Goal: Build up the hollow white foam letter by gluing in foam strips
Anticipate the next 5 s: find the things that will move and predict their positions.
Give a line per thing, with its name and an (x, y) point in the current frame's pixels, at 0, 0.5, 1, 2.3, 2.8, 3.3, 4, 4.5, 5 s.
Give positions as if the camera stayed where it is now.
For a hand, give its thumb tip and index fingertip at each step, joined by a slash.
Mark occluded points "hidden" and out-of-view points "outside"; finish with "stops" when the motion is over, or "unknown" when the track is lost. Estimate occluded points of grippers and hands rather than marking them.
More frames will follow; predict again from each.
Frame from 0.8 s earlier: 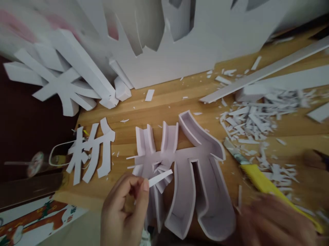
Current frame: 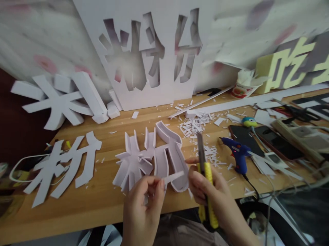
small white foam strip: (173, 178) (172, 191) (217, 194) (188, 174) (175, 161) (192, 179) (179, 170) (190, 173) (182, 167)
yellow utility knife: (205, 181) (193, 191) (236, 170) (213, 161) (197, 175) (211, 165) (208, 166) (216, 171) (201, 185)
left hand: (160, 180)/(162, 187) (165, 192)/(172, 214) (206, 189)/(214, 211) (184, 175)/(186, 192) (171, 172)/(174, 186) (185, 186)/(194, 194) (183, 173)/(174, 198) (194, 179)/(183, 203) (181, 171)/(176, 192)
right hand: (196, 170)/(190, 164) (184, 170)/(181, 175) (243, 151)/(220, 157) (199, 162)/(196, 165) (193, 181)/(188, 174) (194, 166)/(190, 166) (204, 175)/(194, 176) (198, 175)/(192, 176) (198, 200)/(197, 196)

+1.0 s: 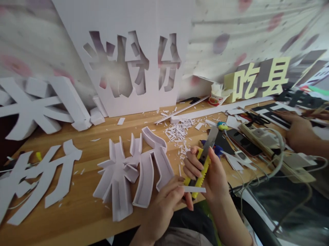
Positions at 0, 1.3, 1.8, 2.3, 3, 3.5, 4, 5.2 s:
small white foam strip: (193, 189) (168, 174) (158, 164) (172, 178) (161, 171) (170, 173) (164, 168) (164, 174)
yellow utility knife: (202, 164) (187, 159) (174, 173) (186, 162) (183, 164) (190, 167) (177, 181) (188, 173)
left hand: (184, 186)/(191, 206) (164, 176)/(167, 192) (153, 175)/(156, 188) (166, 186)/(175, 193) (163, 173)/(156, 199) (172, 177)/(164, 202) (162, 172)/(159, 194) (164, 172)/(166, 183)
right hand: (209, 148)/(194, 155) (178, 162)/(177, 165) (173, 180)/(170, 175) (174, 166)/(172, 167) (182, 173)/(175, 176) (177, 174)/(173, 177) (177, 197)/(178, 195) (171, 178)/(173, 187)

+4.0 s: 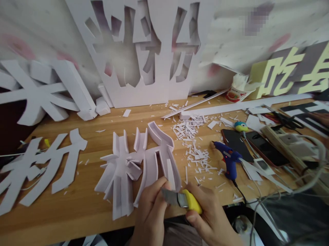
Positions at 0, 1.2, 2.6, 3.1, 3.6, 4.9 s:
small white foam strip: (171, 175) (170, 181) hidden (208, 198) (207, 197) (195, 191)
yellow utility knife: (188, 200) (204, 190) (224, 196) (222, 208) (217, 194) (206, 190)
left hand: (168, 180)/(162, 203) (170, 180)/(171, 190) unknown
right hand: (184, 216)/(184, 206) (178, 188)/(179, 196) (231, 212)/(219, 208) (226, 221)/(212, 207) (220, 206)/(209, 197) (211, 201)/(199, 191)

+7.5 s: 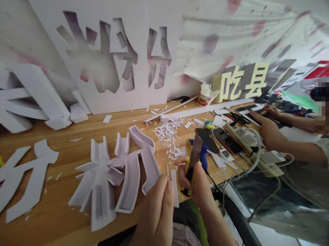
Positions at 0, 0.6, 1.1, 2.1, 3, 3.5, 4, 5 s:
small white foam strip: (175, 188) (169, 182) (158, 170) (172, 179) (173, 183) (167, 173) hidden (162, 182)
yellow utility knife: (192, 167) (185, 161) (172, 184) (190, 167) (177, 158) (175, 181) (181, 158) (169, 178)
left hand: (174, 192)/(173, 182) (166, 189)/(163, 215) (154, 178)/(151, 200) (169, 185)/(164, 215) (170, 191)/(164, 222) (167, 180)/(162, 213) unknown
right hand: (189, 161)/(174, 167) (167, 164)/(168, 169) (171, 194)/(164, 182) (192, 171)/(179, 172) (181, 163)/(174, 171) (178, 191)/(169, 187) (185, 159)/(175, 171) (170, 186)/(159, 182)

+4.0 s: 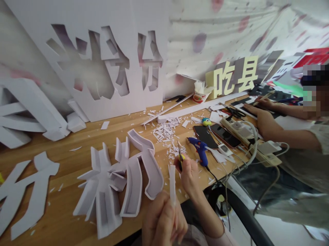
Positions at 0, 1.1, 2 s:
yellow utility knife: (181, 158) (170, 179) (184, 166)
right hand: (184, 158)/(176, 170) (171, 186)/(161, 183) (183, 169)/(174, 173)

